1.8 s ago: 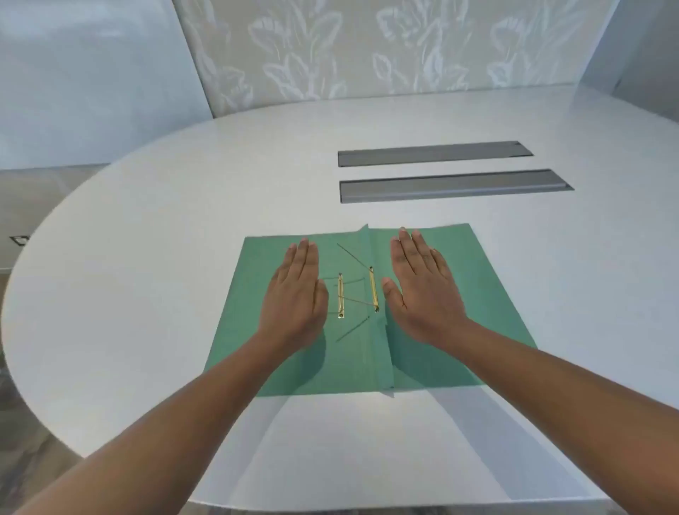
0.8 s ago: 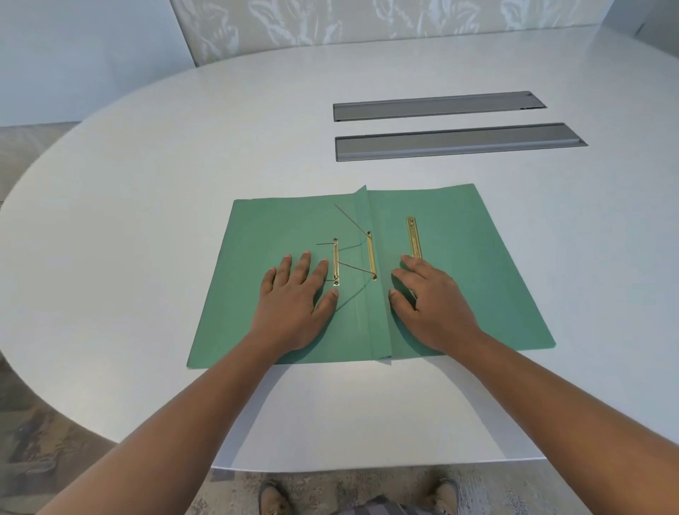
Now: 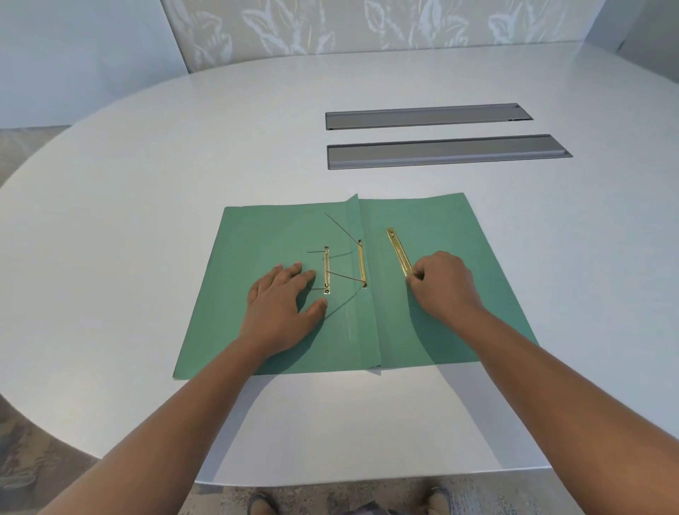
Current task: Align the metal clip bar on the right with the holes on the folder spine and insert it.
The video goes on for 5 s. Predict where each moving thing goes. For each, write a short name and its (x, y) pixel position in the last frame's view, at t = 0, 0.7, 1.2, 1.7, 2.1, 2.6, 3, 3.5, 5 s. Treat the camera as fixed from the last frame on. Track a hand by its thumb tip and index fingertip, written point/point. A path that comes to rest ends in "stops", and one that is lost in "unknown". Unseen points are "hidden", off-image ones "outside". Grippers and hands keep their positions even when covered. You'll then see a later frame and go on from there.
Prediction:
gold metal clip bar: (400, 254) (404, 261) (403, 260) (405, 245) (366, 222) (350, 224) (354, 218) (349, 224) (353, 236)
left hand: (321, 298)/(311, 273) (381, 235)/(383, 229) (384, 230)/(382, 231) (398, 211)/(401, 205) (345, 177)/(352, 175) (333, 232)/(333, 224) (352, 229)/(359, 231) (341, 238)/(357, 232) (363, 264)/(371, 265)
right hand: (416, 277)/(418, 289) (417, 280)/(413, 290) (416, 279)/(411, 284) (414, 275)/(411, 261) (383, 257)/(384, 235) (361, 249)/(360, 247) (369, 244)/(365, 229) (366, 253)/(357, 235) (375, 255)/(374, 248)

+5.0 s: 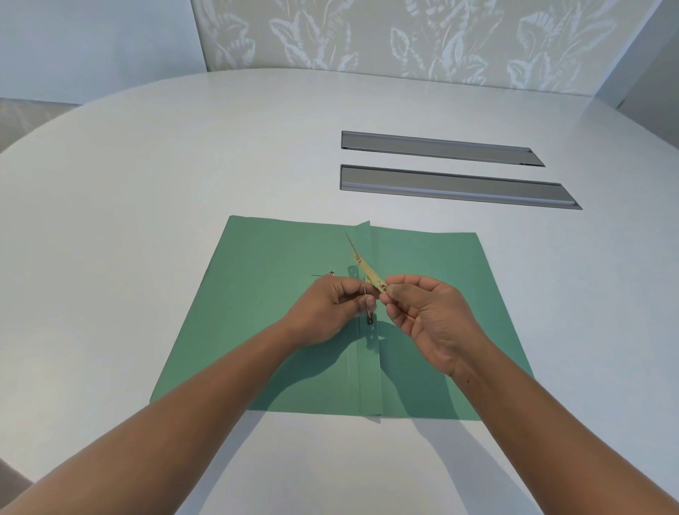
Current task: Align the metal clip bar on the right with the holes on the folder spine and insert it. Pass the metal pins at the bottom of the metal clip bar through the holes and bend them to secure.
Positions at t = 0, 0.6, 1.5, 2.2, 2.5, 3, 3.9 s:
gold metal clip bar: (370, 273) (374, 264) (374, 262) (348, 286) (362, 294) (370, 298) (371, 300)
left hand: (371, 298)/(379, 300) (369, 294)/(381, 295) (374, 294)/(372, 308) (337, 301)/(338, 273) (352, 294)/(330, 260) (368, 309)/(369, 280) (372, 302)/(368, 293)
right hand: (387, 293)/(387, 285) (394, 285)/(391, 277) (393, 287)/(391, 278) (370, 326)/(372, 305) (368, 328)/(372, 311) (370, 326)/(366, 307) (371, 322)/(369, 310)

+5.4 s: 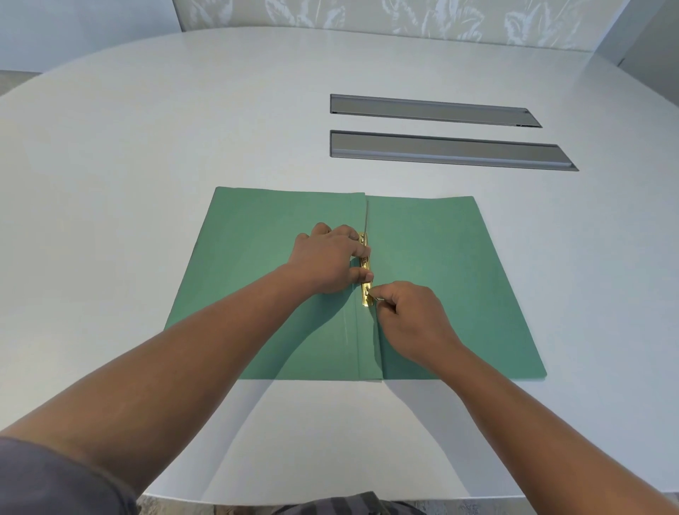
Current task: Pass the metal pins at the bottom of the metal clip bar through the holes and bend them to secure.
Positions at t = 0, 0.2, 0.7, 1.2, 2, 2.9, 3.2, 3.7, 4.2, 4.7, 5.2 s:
left hand: (373, 274)/(368, 254) (373, 274)/(367, 256) (373, 274)/(367, 256) (374, 275)/(368, 253) (374, 274)/(369, 254) (375, 274)/(364, 257) (374, 274)/(364, 257) (373, 274)/(365, 258) (372, 275)/(361, 267) (371, 275)/(364, 262) (372, 274)/(366, 259)
right hand: (386, 300)/(374, 311) (384, 300)/(373, 313) (380, 308)/(379, 322) (380, 325)/(368, 320) (386, 324)/(370, 277) (376, 240)/(374, 228) (364, 232)/(361, 234) (364, 227)/(365, 223) (365, 228)/(366, 224) (360, 229)/(363, 227) (355, 229)/(358, 223)

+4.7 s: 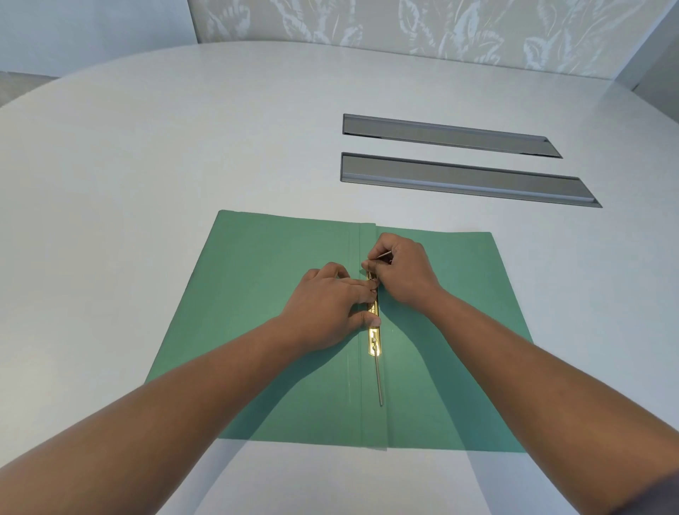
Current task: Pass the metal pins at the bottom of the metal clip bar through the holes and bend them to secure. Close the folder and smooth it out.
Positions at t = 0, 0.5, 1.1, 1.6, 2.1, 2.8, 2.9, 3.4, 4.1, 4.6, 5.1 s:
green paper folder: (360, 340) (360, 340) (360, 340) (360, 340) (360, 340) (360, 340) (360, 340) (360, 340) (360, 340) (360, 340) (358, 321)
left hand: (380, 320)/(372, 302) (380, 318)/(374, 299) (380, 319)/(375, 297) (380, 319)/(376, 294) (380, 319)/(376, 294) (381, 318)/(375, 277) (383, 324)/(376, 273) (380, 336)/(372, 271) (293, 293)/(262, 266) (232, 268)/(202, 254) (212, 202)/(233, 204)
right hand: (369, 265)/(372, 264) (363, 264)/(367, 259) (374, 261)/(381, 254) (365, 259)/(375, 235) (373, 257)/(376, 247) (377, 263)/(375, 255) (377, 270)/(377, 258) (380, 295)/(373, 285) (376, 339)/(386, 293) (373, 335)/(383, 291) (373, 335)/(381, 290)

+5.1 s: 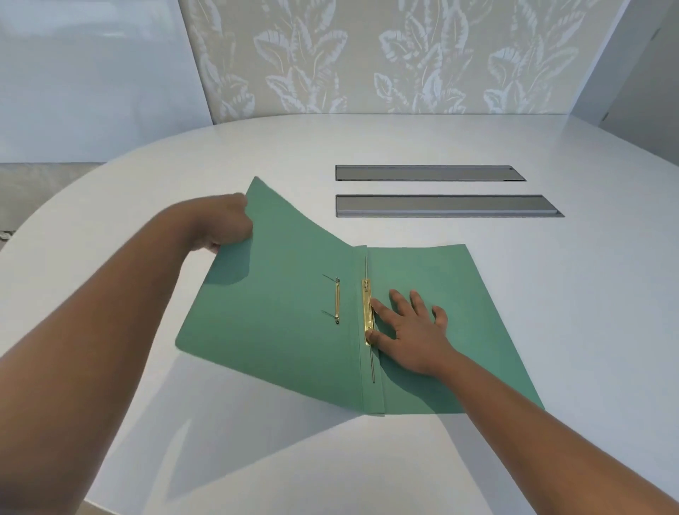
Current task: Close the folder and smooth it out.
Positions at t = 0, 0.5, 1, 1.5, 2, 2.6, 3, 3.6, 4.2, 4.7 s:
green paper folder: (355, 319) (398, 320) (445, 314) (429, 329) (426, 325) (380, 283) (322, 250) (284, 212) stops
left hand: (237, 233)/(252, 234) (369, 182)/(370, 199) (443, 279)/(413, 262) (408, 336)/(401, 308) (388, 301)/(378, 289) (330, 270)/(326, 259) (278, 265)/(264, 237) (249, 217)/(247, 208) (253, 212)/(254, 203) (254, 213)/(257, 205)
right hand: (369, 330)/(374, 297) (374, 316)/(379, 297) (497, 251)/(476, 258) (459, 332)/(476, 316) (456, 334)/(482, 319) (440, 307)/(436, 280) (374, 261)/(373, 232) (318, 238)/(323, 216) (314, 229)/(318, 224) (319, 230)/(318, 226)

